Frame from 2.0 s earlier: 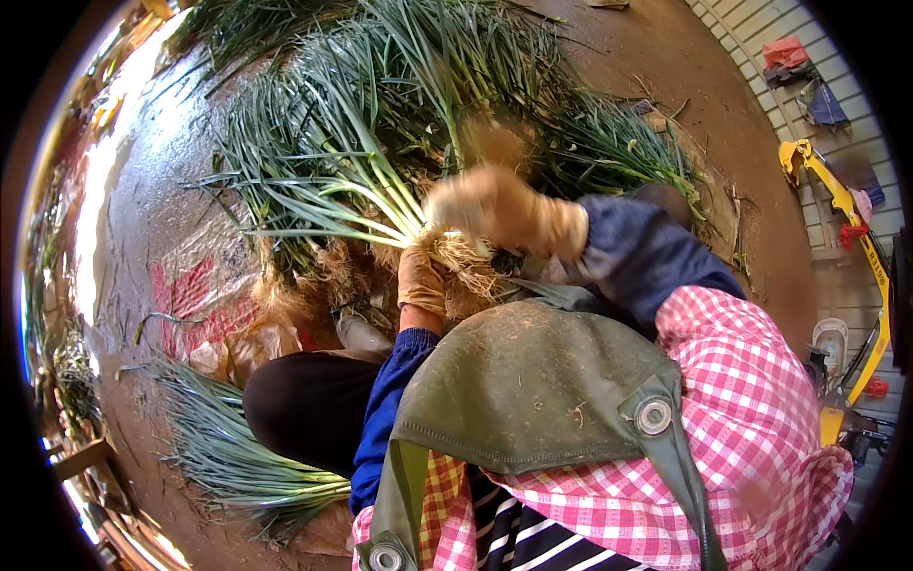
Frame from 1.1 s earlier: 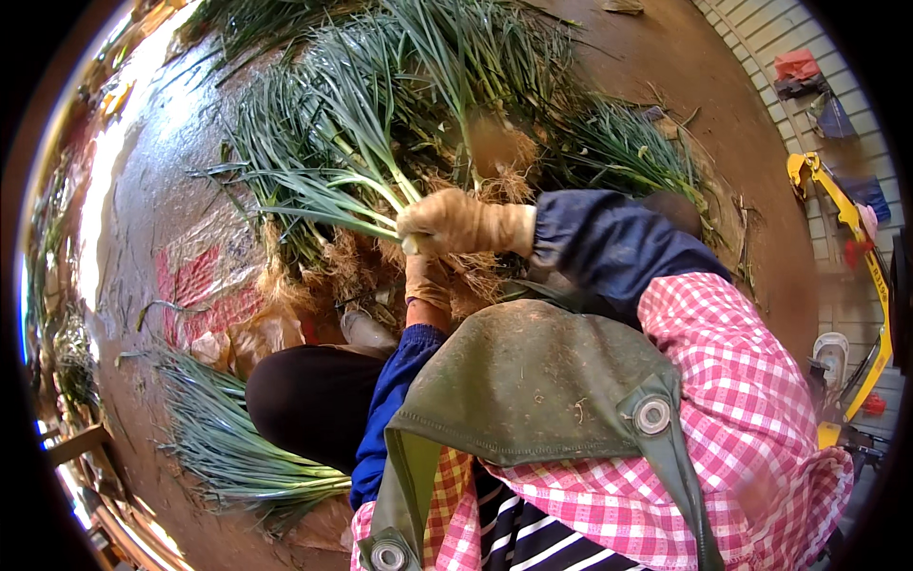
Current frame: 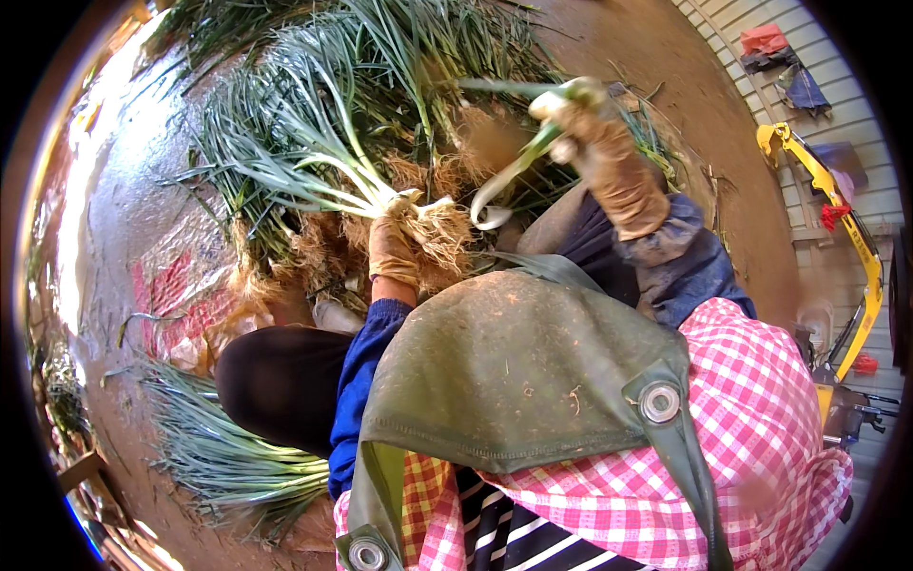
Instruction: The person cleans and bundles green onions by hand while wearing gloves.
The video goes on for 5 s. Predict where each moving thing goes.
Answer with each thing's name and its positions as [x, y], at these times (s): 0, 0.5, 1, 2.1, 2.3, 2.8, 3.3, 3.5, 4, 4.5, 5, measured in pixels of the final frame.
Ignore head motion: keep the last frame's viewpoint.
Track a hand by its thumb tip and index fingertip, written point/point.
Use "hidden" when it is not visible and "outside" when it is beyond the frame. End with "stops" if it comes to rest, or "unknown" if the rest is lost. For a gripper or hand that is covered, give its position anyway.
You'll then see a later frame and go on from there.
bunch of green onions: [322, 168] [331, 155] [321, 163] [340, 160] [346, 157] [339, 158] [341, 161] [332, 167] [316, 153] [320, 167] [324, 165]
green onion with roots: hidden hidden [433, 100] [433, 100] [433, 100] [433, 100] [433, 100] [433, 100] [408, 69] [400, 118] [391, 118]
right hand: [561, 107]/[559, 99] [502, 156]/[505, 153] [476, 265]/[488, 262] [420, 219]/[432, 212] [431, 228]/[448, 226] [436, 197]/[431, 190] [423, 257]/[421, 256] [463, 285]/[463, 282] [421, 154]/[412, 156] [415, 159]/[420, 161] [397, 164]/[403, 174]

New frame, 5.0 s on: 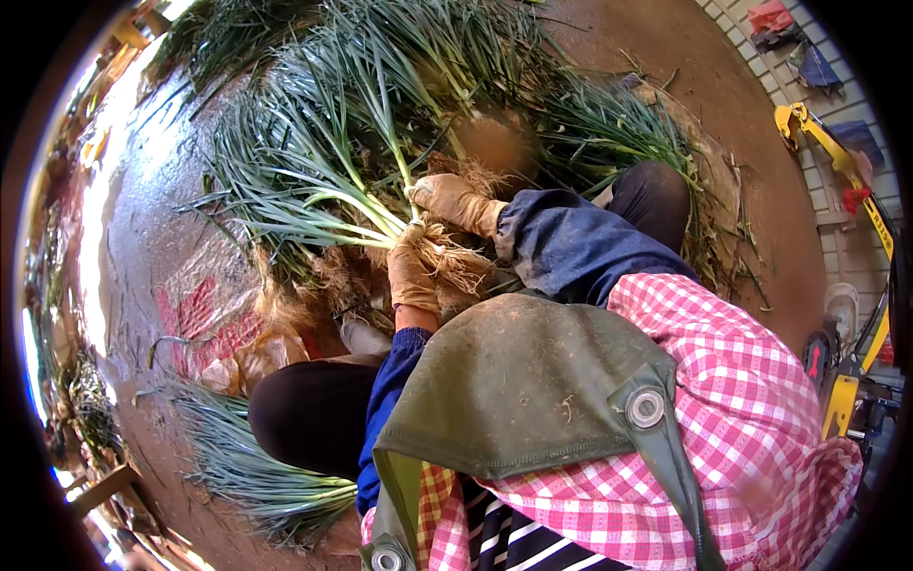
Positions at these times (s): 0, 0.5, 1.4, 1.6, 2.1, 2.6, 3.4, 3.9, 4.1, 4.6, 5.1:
bunch of green onions: [335, 194] [335, 196] [339, 189] [334, 194] [338, 186] [345, 180] [344, 176] [348, 181] [347, 172] [329, 184] [343, 178]
green onion with roots: [395, 146] [404, 149] [374, 155] [366, 160] hidden hidden hidden hidden hidden hidden hidden
green onion with roots: hidden hidden hidden hidden hidden hidden [432, 107] [394, 151] hidden hidden hidden
green onion with roots: hidden hidden hidden hidden hidden hidden hidden hidden hidden [407, 97] [388, 136]
right hand: [409, 186]/[417, 194] [478, 224]/[477, 208] [433, 246]/[440, 235] [470, 311]/[482, 301] [384, 183]/[399, 175] [462, 160]/[459, 179] [486, 165]/[496, 155] [438, 200]/[443, 207] [415, 205]/[424, 211] [440, 139]/[450, 141] [395, 164]/[403, 174]

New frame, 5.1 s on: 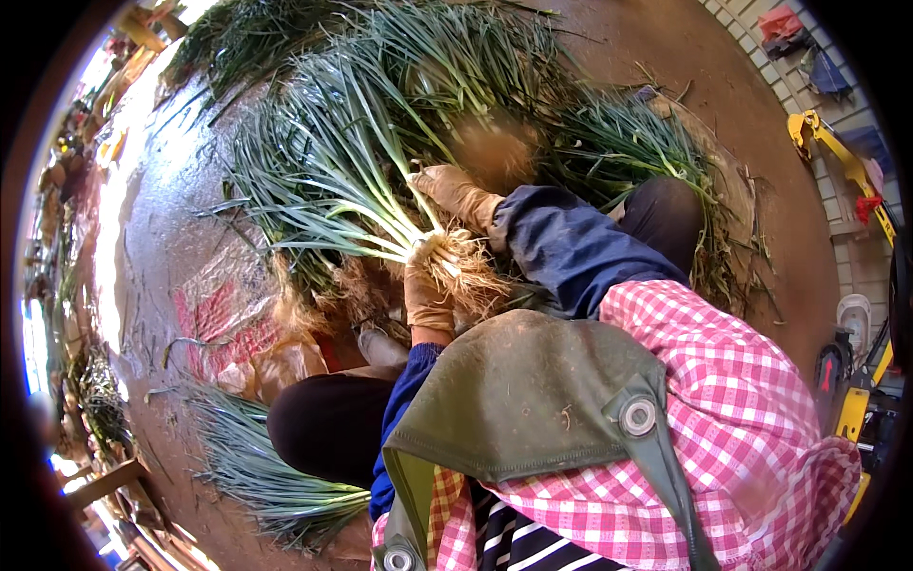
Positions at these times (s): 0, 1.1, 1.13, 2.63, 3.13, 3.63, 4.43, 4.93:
right hand: [407, 181]/[415, 191] [413, 195]/[429, 184] [403, 190]/[422, 179] [397, 194]/[397, 213] [403, 185]/[398, 205] [441, 221]/[436, 224] [468, 263]/[466, 257] [453, 183]/[470, 183]

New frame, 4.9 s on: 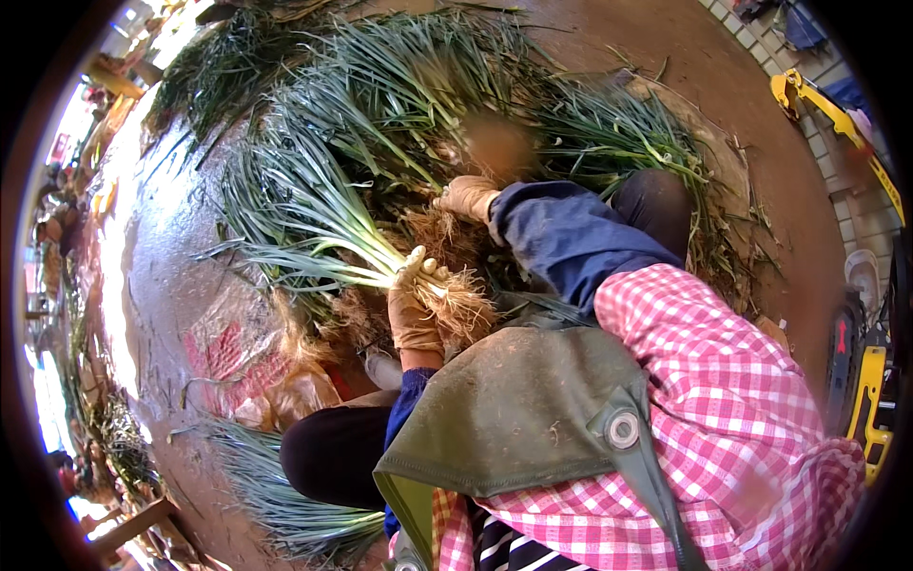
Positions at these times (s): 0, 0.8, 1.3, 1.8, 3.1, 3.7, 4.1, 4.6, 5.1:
bunch of green onions: [340, 231] [328, 228] [337, 242] [350, 258] [421, 181] [222, 291] [207, 282] [153, 329] [136, 349]
left hand: [415, 254]/[419, 250] [410, 264]/[414, 259] [418, 273]/[422, 267] [435, 281]/[440, 275] [301, 356]/[288, 358] [77, 355]/[71, 363] unknown
right hand: [437, 200]/[454, 198] [378, 237]/[385, 245] [385, 244]/[382, 256] [451, 270]/[453, 291] [549, 88]/[530, 93] [521, 23]/[481, 6] [222, 288]/[195, 295] [407, 154]/[421, 161] [436, 297]/[433, 296]

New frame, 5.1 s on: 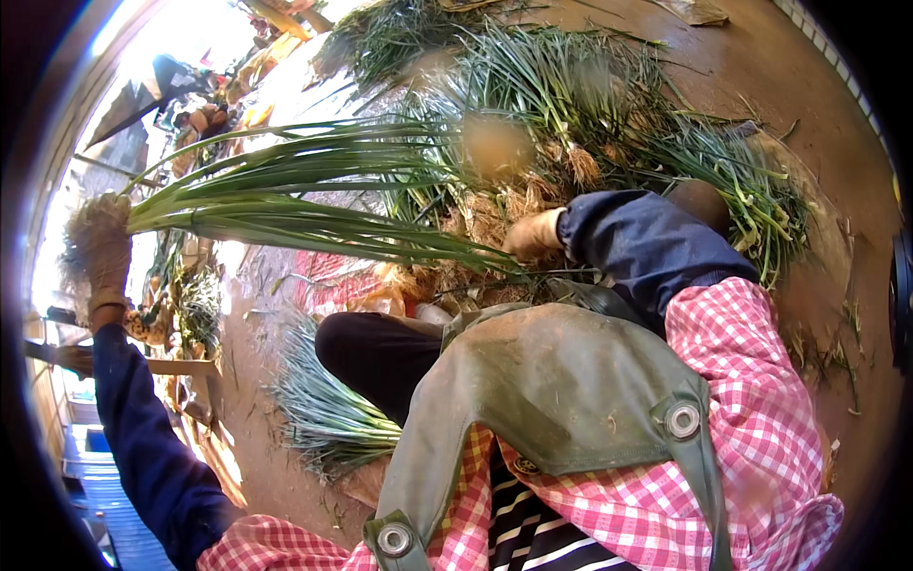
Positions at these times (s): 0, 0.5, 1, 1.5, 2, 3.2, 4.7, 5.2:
bunch of green onions: [271, 193] [245, 199] [295, 205] [294, 226] [342, 199] [405, 126] [374, 70] [361, 114]
left hand: [116, 204]/[108, 205] [102, 236]/[100, 228] [158, 162]/[159, 150] [176, 191]/[178, 183] [227, 145]/[229, 138] [278, 169]/[290, 149] [180, 154]/[172, 132] [239, 171]/[231, 160]
right hand: [519, 257]/[518, 257] [510, 127]/[515, 120] [237, 210]/[243, 181] [518, 230]/[521, 221] [254, 208]/[246, 137] [359, 94]/[329, 99] [317, 82]/[317, 69] [310, 133]/[310, 118]

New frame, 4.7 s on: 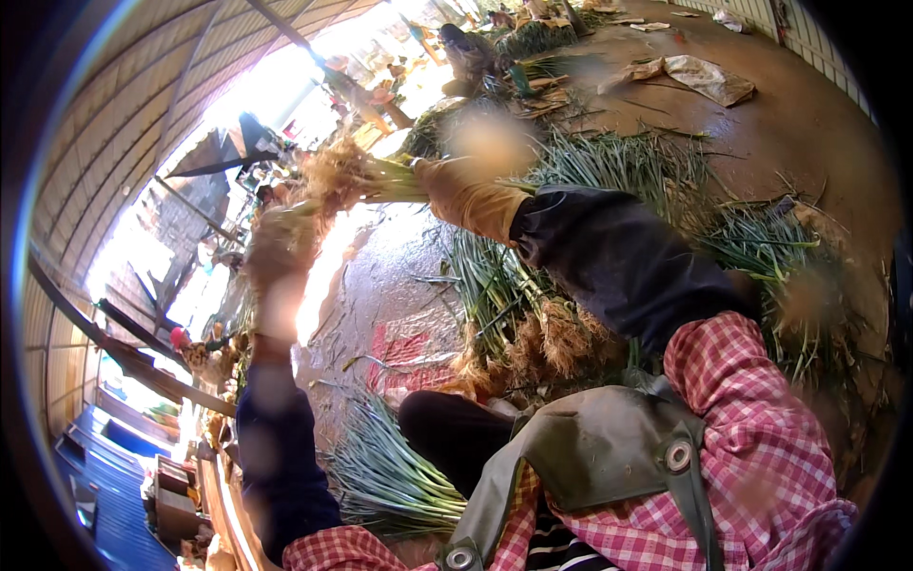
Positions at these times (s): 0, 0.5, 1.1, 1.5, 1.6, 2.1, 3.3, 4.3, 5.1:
bunch of green onions: [478, 188] [473, 226] [499, 251] [502, 269] [504, 270] [515, 272] [524, 275] [526, 263] [532, 262]
left hand: [322, 224]/[317, 203] [375, 253]/[369, 242] [405, 280]/[406, 273] [404, 299]/[411, 282] [391, 288]/[398, 278] [403, 294]/[402, 282] [367, 298]/[366, 292] [402, 309]/[405, 300] [245, 280]/[250, 296]
right hand: [433, 192]/[432, 180] [430, 235]/[429, 222] [449, 268]/[443, 261] [464, 281]/[448, 269] [464, 281]/[453, 271] [472, 283]/[469, 280] [503, 277]/[492, 263] [491, 273]/[488, 263] [506, 266]/[488, 273]

